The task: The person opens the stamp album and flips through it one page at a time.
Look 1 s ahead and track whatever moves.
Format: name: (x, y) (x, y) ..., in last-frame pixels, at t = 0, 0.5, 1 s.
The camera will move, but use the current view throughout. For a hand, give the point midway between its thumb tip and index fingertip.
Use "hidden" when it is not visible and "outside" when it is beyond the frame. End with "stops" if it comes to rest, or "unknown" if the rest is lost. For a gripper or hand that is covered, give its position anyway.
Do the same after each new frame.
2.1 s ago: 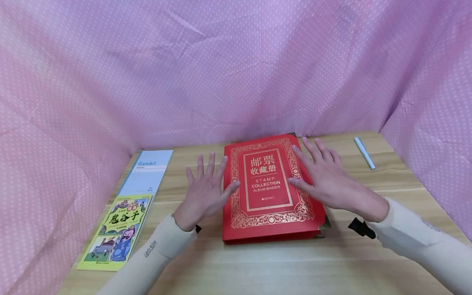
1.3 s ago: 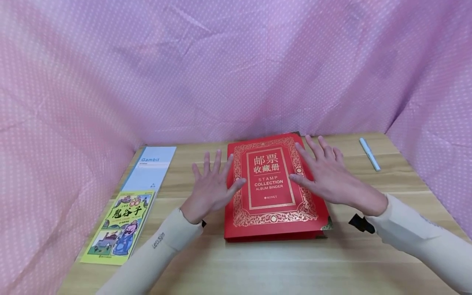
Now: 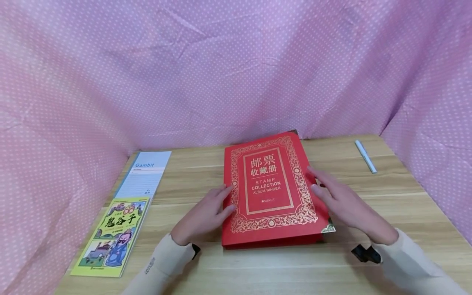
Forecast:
red stamp album binder: (271, 188) (282, 189) (276, 192)
left hand: (233, 200) (244, 196) (255, 160)
right hand: (310, 178) (307, 153) (286, 155)

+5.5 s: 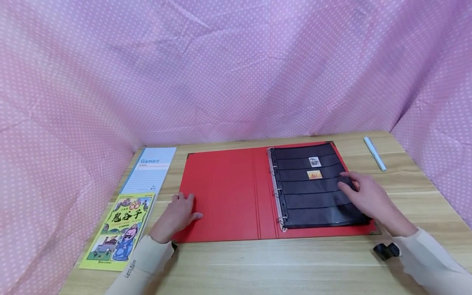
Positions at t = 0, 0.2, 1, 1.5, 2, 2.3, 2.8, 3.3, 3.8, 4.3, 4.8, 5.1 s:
left hand: (193, 215) (193, 215) (193, 215) (193, 215) (193, 198) (198, 172) (226, 195) (225, 203) (217, 203) (208, 207) stops
right hand: (341, 179) (338, 177) (321, 163) (310, 157) (285, 182) (280, 208) (278, 211) (280, 197) (270, 196) (269, 195) (334, 191) (339, 194)

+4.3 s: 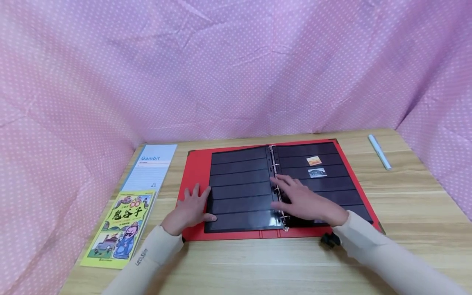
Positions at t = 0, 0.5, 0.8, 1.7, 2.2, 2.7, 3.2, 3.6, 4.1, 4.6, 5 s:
right hand: (271, 194) (337, 191) (343, 193) (344, 190) (346, 185) (343, 181) (339, 174) (340, 161) (326, 156) (307, 164) (292, 177)

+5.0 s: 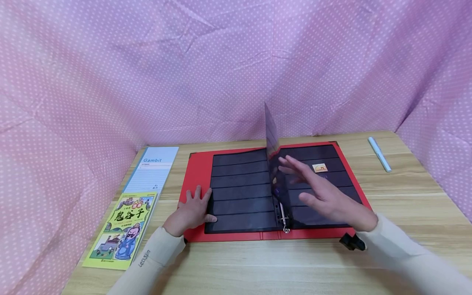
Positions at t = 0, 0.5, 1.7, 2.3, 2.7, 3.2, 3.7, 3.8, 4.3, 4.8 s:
left hand: (210, 208) (208, 200) (223, 202) (214, 204) stops
right hand: (292, 177) (277, 205) (278, 197) (268, 203) (290, 189) (337, 188) (337, 182) (337, 182) (340, 178) (339, 172)

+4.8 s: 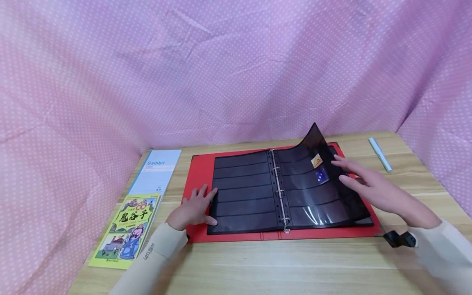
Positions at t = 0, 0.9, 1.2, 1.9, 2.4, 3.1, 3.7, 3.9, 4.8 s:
left hand: (213, 208) (213, 208) (213, 208) (208, 194) (224, 200) (225, 204) (223, 205) (222, 204) (214, 211)
right hand: (337, 171) (326, 144) (310, 151) (276, 199) (270, 208) (283, 195) (278, 194) (276, 194) (267, 202)

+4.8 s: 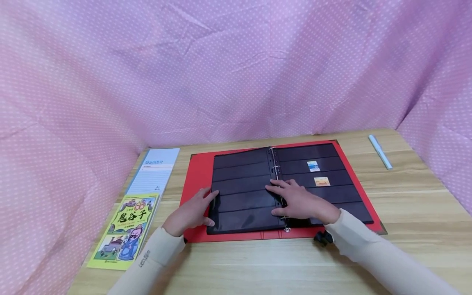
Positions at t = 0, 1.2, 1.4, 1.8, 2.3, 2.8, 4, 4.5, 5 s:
right hand: (268, 201) (335, 189) (339, 188) (338, 187) (339, 182) (329, 176) (316, 158) (299, 168) (288, 182)

